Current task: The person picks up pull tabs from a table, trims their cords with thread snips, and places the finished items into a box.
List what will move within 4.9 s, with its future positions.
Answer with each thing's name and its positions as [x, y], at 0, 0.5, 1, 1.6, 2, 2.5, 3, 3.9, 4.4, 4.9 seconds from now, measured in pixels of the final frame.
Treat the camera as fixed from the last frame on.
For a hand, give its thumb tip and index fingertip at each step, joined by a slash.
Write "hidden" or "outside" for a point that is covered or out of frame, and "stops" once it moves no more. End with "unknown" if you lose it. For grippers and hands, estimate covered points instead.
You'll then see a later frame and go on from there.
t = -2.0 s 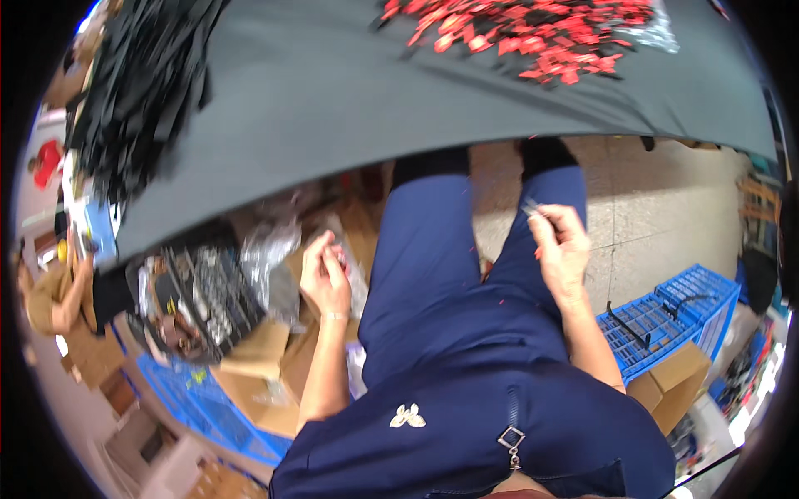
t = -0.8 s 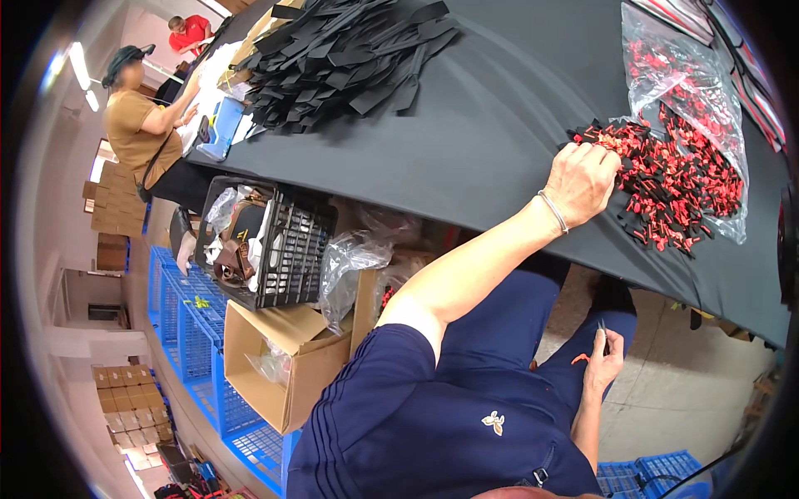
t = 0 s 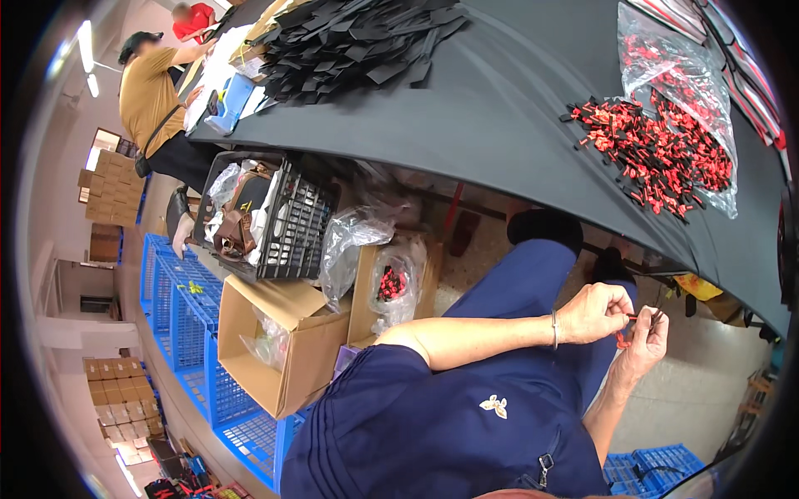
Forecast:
metal thread snips: [655, 317] [638, 323] [628, 325] [623, 327] [621, 328] [623, 332] [617, 329] [614, 315] [613, 322] [610, 325]
black and red pull tab: [630, 317] [599, 301] [605, 309] [606, 313] [605, 314] [607, 319] [600, 326] [598, 303] stops
left hand: [622, 316]/[624, 313] [594, 305]/[597, 303] [599, 309]/[605, 306] [601, 313]/[606, 311] [601, 315]/[606, 313] [601, 318]/[604, 315] [595, 326]/[599, 319] [593, 305]/[601, 303] [588, 305]/[596, 305] [589, 308]/[596, 308]
right hand: [647, 310]/[644, 310] [629, 316]/[642, 307] [620, 330]/[637, 327] [617, 333]/[634, 331] [614, 334]/[630, 332] [614, 324]/[617, 321] [612, 318]/[604, 326] [610, 320]/[622, 319] [610, 322]/[618, 327] [606, 328]/[616, 328]

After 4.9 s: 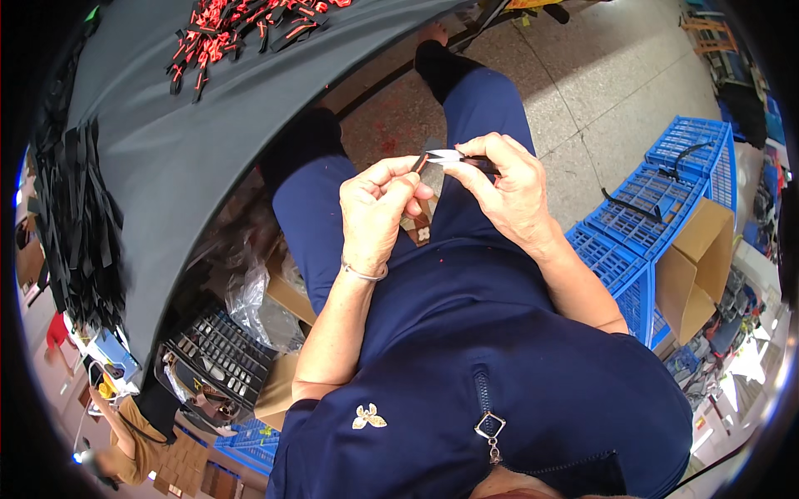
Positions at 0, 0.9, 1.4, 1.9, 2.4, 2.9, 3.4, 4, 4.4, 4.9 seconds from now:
metal thread snips: [457, 158] [486, 127] [372, 208] [384, 178] [410, 139] [466, 120] [467, 125] [468, 126] [457, 160] [455, 177]
black and red pull tab: [418, 165] [275, 207] [313, 232] [276, 245] hidden hidden hidden hidden hidden hidden
black and red pull tab: hidden hidden hidden hidden hidden hidden [305, 35] [343, 102] [420, 151] [433, 160]
left hand: [410, 176]/[422, 161] [279, 224]/[284, 210] [307, 250]/[312, 237] [278, 261]/[278, 251] [292, 324]/[279, 323] [254, 150]/[252, 124] [292, 49]/[286, 43] [343, 130]/[349, 115] [413, 178]/[423, 164] [423, 188]/[432, 178]
right hand: [457, 166]/[468, 154] [479, 131]/[485, 126] [374, 215]/[372, 193] [381, 190]/[383, 178] [413, 149]/[414, 140] [463, 122]/[466, 119] [458, 125]/[464, 121] [458, 132]/[463, 124] [457, 173]/[474, 148] [459, 185]/[474, 168]

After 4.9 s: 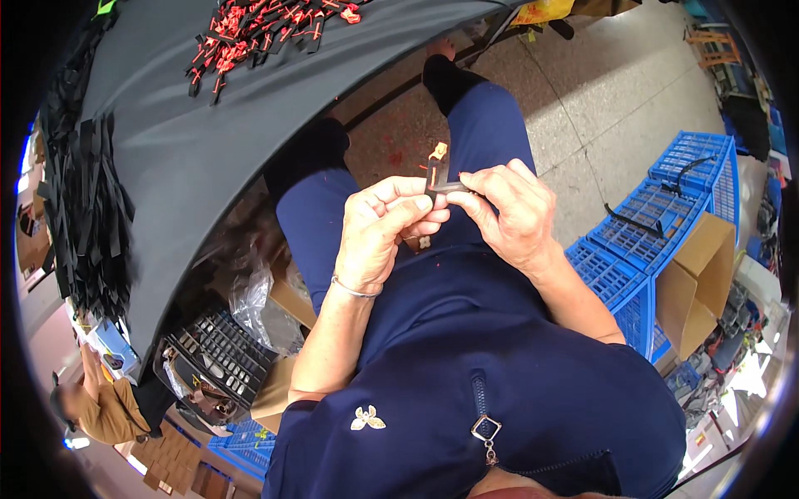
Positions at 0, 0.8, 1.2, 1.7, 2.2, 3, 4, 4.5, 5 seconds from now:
metal thread snips: [454, 187] [460, 153] [472, 165] [467, 194] [462, 170] [473, 157] [482, 144] [480, 139] [486, 147]
black and red pull tab: [434, 171] [444, 178] [446, 164] [436, 161] [432, 159] [441, 166] [253, 258] hidden hidden
left hand: [424, 197]/[433, 188] [431, 187]/[440, 186] [433, 180]/[438, 177] [426, 181]/[433, 174] [421, 176]/[427, 171] [430, 179]/[434, 175] [255, 268]/[257, 265] [296, 304]/[290, 303] [274, 147]/[278, 131]
right hand: [458, 195]/[472, 180] [441, 159]/[442, 151] [450, 169]/[456, 172] [458, 201]/[462, 187] [461, 179]/[478, 165] [458, 163]/[462, 160] [476, 144]/[478, 143] [477, 142]/[480, 139] [473, 145]/[478, 149]

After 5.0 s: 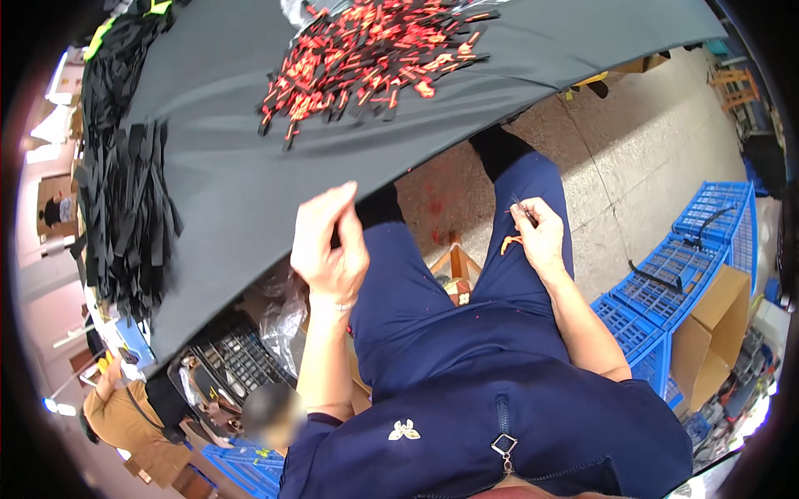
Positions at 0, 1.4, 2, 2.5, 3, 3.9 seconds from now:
metal thread snips: [524, 212] [500, 226] [497, 228] [506, 230] [500, 232] [510, 219]
black and red pull tab: hidden [482, 218] [484, 219] [483, 218] [487, 222] [492, 239]
left hand: [342, 202]/[348, 189] [466, 238]/[466, 228] [471, 241]/[474, 232] [473, 236]/[474, 232] [474, 238]/[475, 235] [483, 253]/[490, 247]
right hand: [513, 209]/[517, 213] [500, 235]/[518, 220] [498, 239]/[512, 222] [503, 240]/[515, 229] [505, 241]/[516, 226] [490, 232]/[490, 222]

